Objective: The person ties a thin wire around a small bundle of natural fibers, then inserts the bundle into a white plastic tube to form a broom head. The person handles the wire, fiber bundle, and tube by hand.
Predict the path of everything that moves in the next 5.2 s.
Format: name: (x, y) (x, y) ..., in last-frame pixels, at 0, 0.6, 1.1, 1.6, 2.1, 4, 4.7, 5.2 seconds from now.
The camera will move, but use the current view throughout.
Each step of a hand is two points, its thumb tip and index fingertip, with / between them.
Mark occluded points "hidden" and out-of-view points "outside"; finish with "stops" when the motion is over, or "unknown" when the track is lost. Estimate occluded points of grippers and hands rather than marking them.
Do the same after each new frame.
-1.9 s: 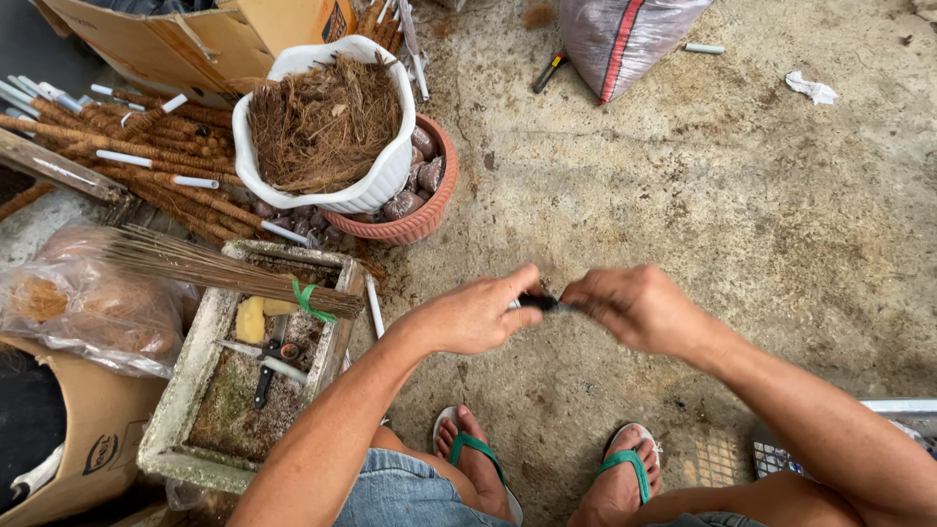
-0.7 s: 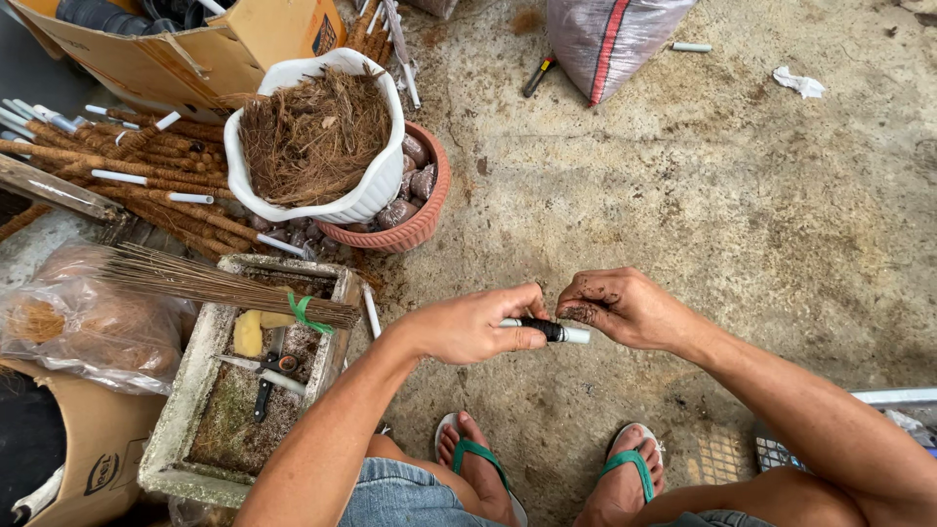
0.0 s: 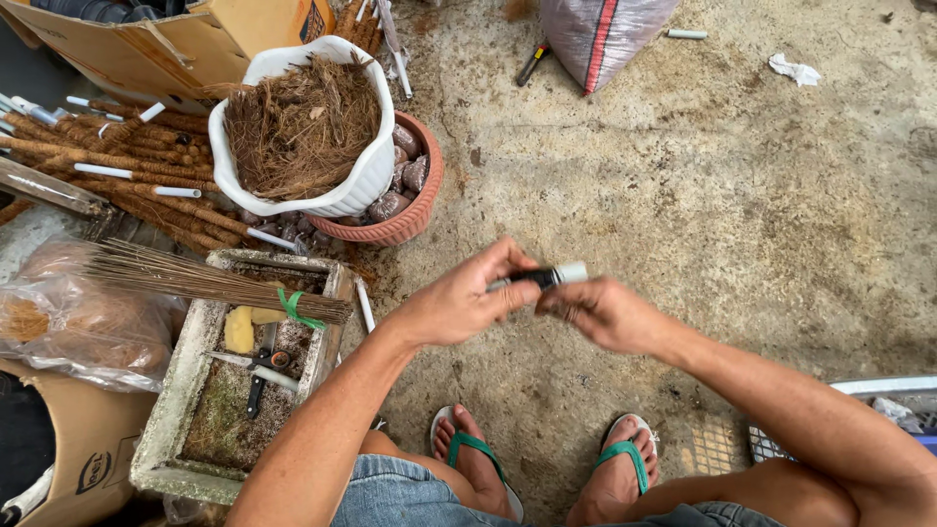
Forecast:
short pipe spool of black wire: (540, 278) (521, 284) (539, 309) (558, 319) (535, 242) (531, 173) stops
left hand: (536, 291)/(534, 280) (517, 303)/(507, 289) (540, 328)/(531, 311) (548, 331)/(547, 315) (526, 256)/(516, 254) unknown
right hand: (558, 314)/(545, 311) (564, 320)/(543, 317) (580, 304)/(558, 300) (589, 280)/(573, 277) (586, 268)/(563, 249) (527, 177)/(536, 167) stops

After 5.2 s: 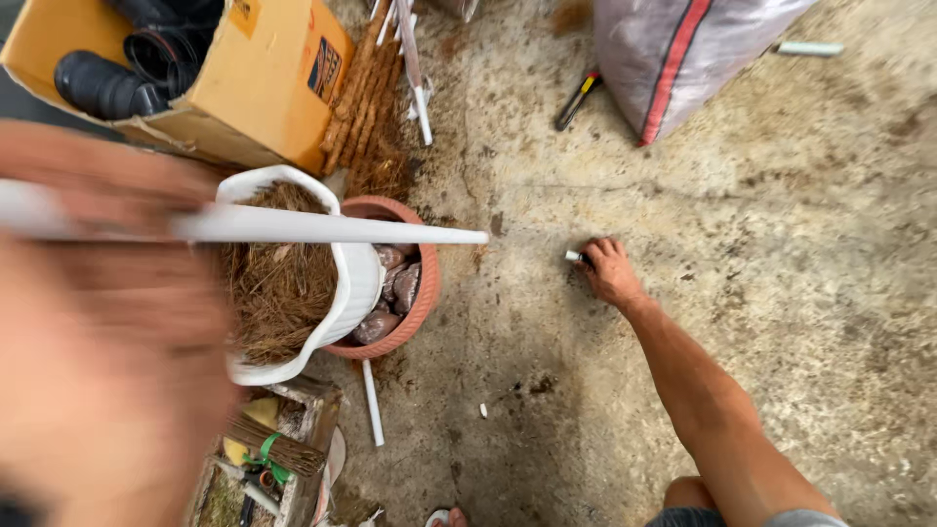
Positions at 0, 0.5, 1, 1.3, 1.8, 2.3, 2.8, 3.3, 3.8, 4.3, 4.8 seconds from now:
short pipe spool of black wire: (581, 259) (599, 269) (617, 279) (618, 279) (625, 287) (639, 262) (654, 246) (661, 245) (670, 262) (730, 341) (740, 401)
long white plastic tube: (278, 225) (574, 159) (346, 131) (362, 161) (374, 141) (421, 89) (443, 50) (455, 114) (419, 184) (465, 262) (376, 283)
clear plastic bag of coconut fiber: (457, 9) (457, 9) (457, 9) (457, 9) (456, 24) (499, 66) (530, 89) (526, 98) (553, 177) (612, 275) (652, 320)
left hand: (179, 261)/(187, 279) (735, 188)/(708, 206) (473, 106)/(470, 101) (458, 82)/(450, 52) (452, 83)/(441, 74) (509, 160)/(507, 159) (487, 143)/(497, 124) (564, 148)/(581, 127) (580, 258)/(589, 249) (578, 395)/(580, 387) (526, 335)/(520, 321)
right hand: (578, 262)/(582, 249) (618, 238)/(626, 222) (608, 293)/(620, 279) (610, 296)/(620, 280) (616, 305)/(629, 291) (633, 280)/(645, 267) (643, 261)/(655, 250) (647, 260)/(659, 249) (657, 271)/(664, 262) (710, 330)/(710, 324) (712, 383)/(712, 377)

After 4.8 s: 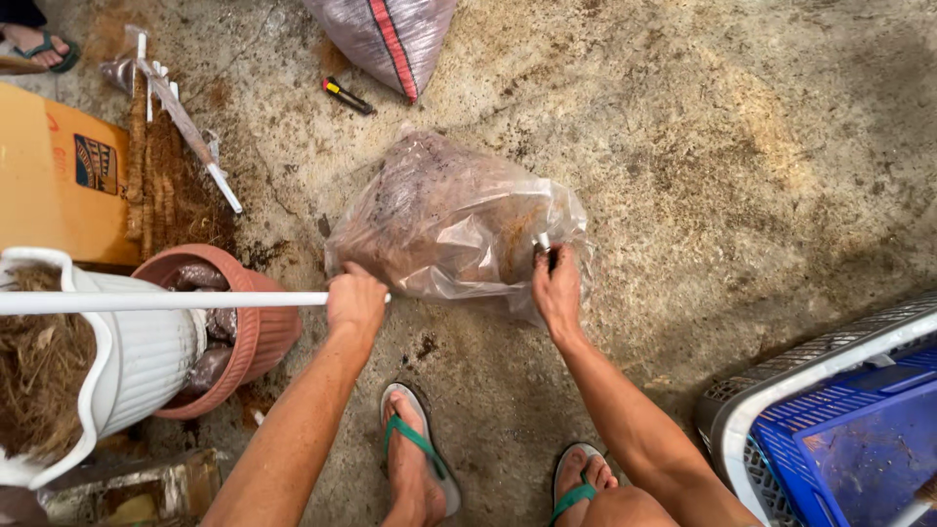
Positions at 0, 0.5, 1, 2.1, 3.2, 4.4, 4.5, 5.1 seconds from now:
short pipe spool of black wire: (549, 252) (487, 281) (624, 318) (595, 432) stops
long white plastic tube: (176, 300) (270, 289) (237, 253) (221, 325) (316, 350) (484, 301) (467, 309) (425, 389)
clear plastic bag of coconut fiber: (454, 222) (453, 220) (465, 251) (441, 251) (353, 357) stops
small bundle of brown fibers: hidden hidden hidden (487, 293) (589, 275) (505, 251) (483, 254) (409, 326)
left hand: (369, 295)/(362, 286) (466, 315)/(461, 285) (441, 325)/(438, 317) (445, 336)/(434, 327) (543, 341)/(533, 314) (479, 314)/(447, 258) (456, 322)/(401, 251) (425, 353)/(413, 300)
right hand: (544, 256)/(547, 253) (495, 281)/(483, 278) (628, 308)/(644, 298) (491, 307)/(485, 283) (582, 291)/(579, 265) (543, 261)/(509, 219) (514, 268)/(477, 227) (459, 343)/(421, 324)

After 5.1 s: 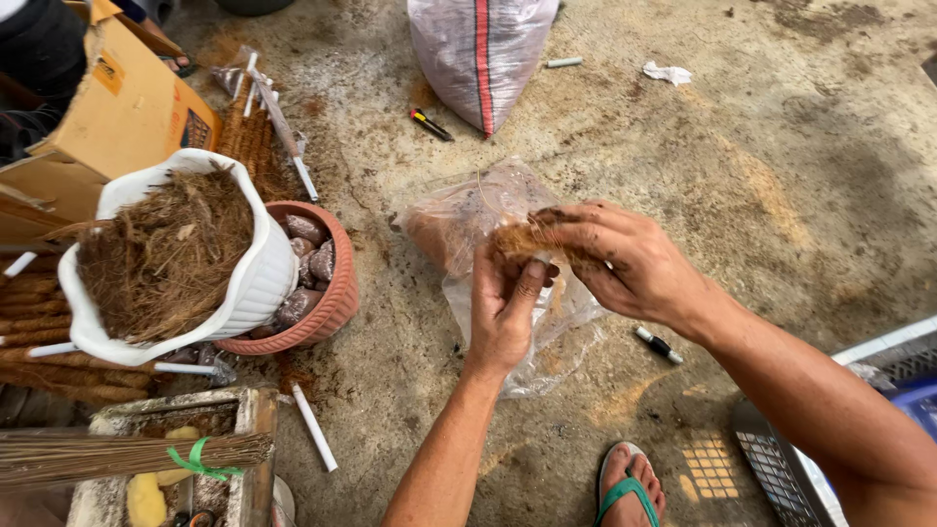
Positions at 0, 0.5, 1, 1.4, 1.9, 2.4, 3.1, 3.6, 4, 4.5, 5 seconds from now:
long white plastic tube: (543, 284) (515, 329) (514, 378) hidden hidden hidden hidden hidden hidden hidden (505, 376)
small bundle of brown fibers: (527, 243) (538, 247) (540, 245) (553, 258) (539, 278) (534, 272) (511, 263) (514, 257) (518, 252) (511, 252) (505, 251)
left hand: (536, 268)/(524, 231) (534, 288)/(506, 227) (496, 245)/(497, 222) (528, 261)/(525, 225) (498, 249)/(505, 208) (496, 256)/(510, 222) (491, 267)/(511, 230) (499, 267)/(509, 236) (503, 272)/(497, 245) (496, 271)/(492, 245) (500, 270)/(489, 246)
right hand: (569, 258)/(548, 231) (573, 281)/(557, 256) (555, 299)/(528, 277) (527, 318)/(515, 288) (523, 297)/(531, 267) (518, 296)/(526, 262) (532, 307)/(519, 278) (526, 296)/(531, 273) (521, 290)/(530, 273) (517, 284)/(529, 266) (519, 296)/(513, 278)

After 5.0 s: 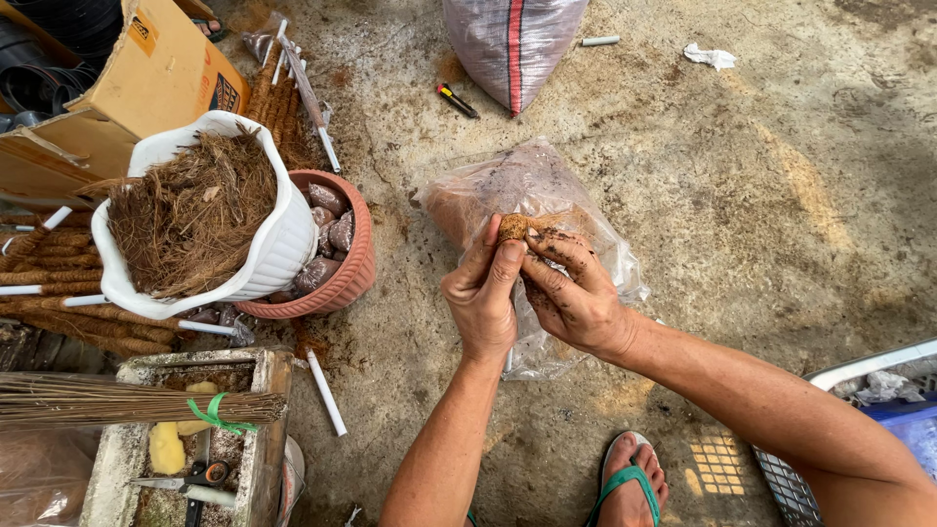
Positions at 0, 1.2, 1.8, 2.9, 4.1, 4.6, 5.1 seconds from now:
long white plastic tube: (509, 356) (512, 319) (514, 331) (511, 325) hidden hidden hidden
small bundle of brown fibers: (517, 231) (530, 260) (541, 253) (542, 265) (536, 257) (538, 275) (532, 261)
left hand: (511, 251)/(502, 226) (515, 250)/(505, 222) (536, 260)/(516, 226) (524, 258)/(535, 237) (566, 265)/(533, 204) (574, 272)/(548, 231) (567, 265)/(561, 254)
right hand: (528, 278)/(523, 258) (510, 251)/(490, 200) (530, 206)/(518, 205) (534, 248)/(513, 224) (504, 282)/(513, 267) (505, 309)/(515, 290) (497, 294)/(507, 274)

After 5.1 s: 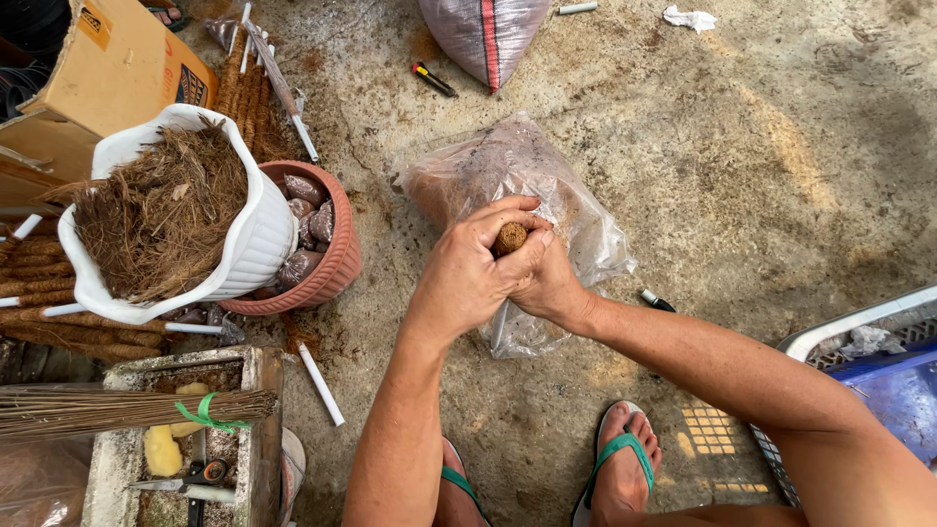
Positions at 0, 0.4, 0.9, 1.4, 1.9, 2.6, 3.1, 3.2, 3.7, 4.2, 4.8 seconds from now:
short pipe spool of black wire: (657, 302) (657, 302) (657, 302) (657, 302) (657, 302) (655, 291) (559, 237) (537, 219) (422, 182) (438, 191) (469, 175)
long white plastic tube: hidden (499, 319) (490, 309) (483, 309) (476, 292) (486, 287) (487, 313) (485, 312) (477, 317) stops
small bundle of brown fibers: (511, 239) (505, 232) (477, 209) (468, 211) (419, 213) (438, 214) (480, 217) (478, 214) (502, 210) (487, 208) (489, 209)
left hand: (546, 241)/(540, 230) (548, 239)/(539, 236) (505, 196)/(515, 196) (498, 199)/(500, 223) (453, 198)/(448, 227) (470, 200)/(478, 211) (509, 210)/(525, 189) (503, 214)/(521, 188) (526, 206)/(542, 177) (512, 205)/(520, 164) (513, 203)/(517, 155)
right hand: (479, 274)/(487, 254) (477, 274)/(487, 248) (480, 259)/(502, 211) (495, 262)/(497, 244) (621, 185)/(619, 178) (651, 307)/(653, 293) (599, 253)/(571, 229) (591, 234)/(560, 209) (545, 178)/(530, 136) (549, 203)/(536, 164) (546, 205)/(542, 165)

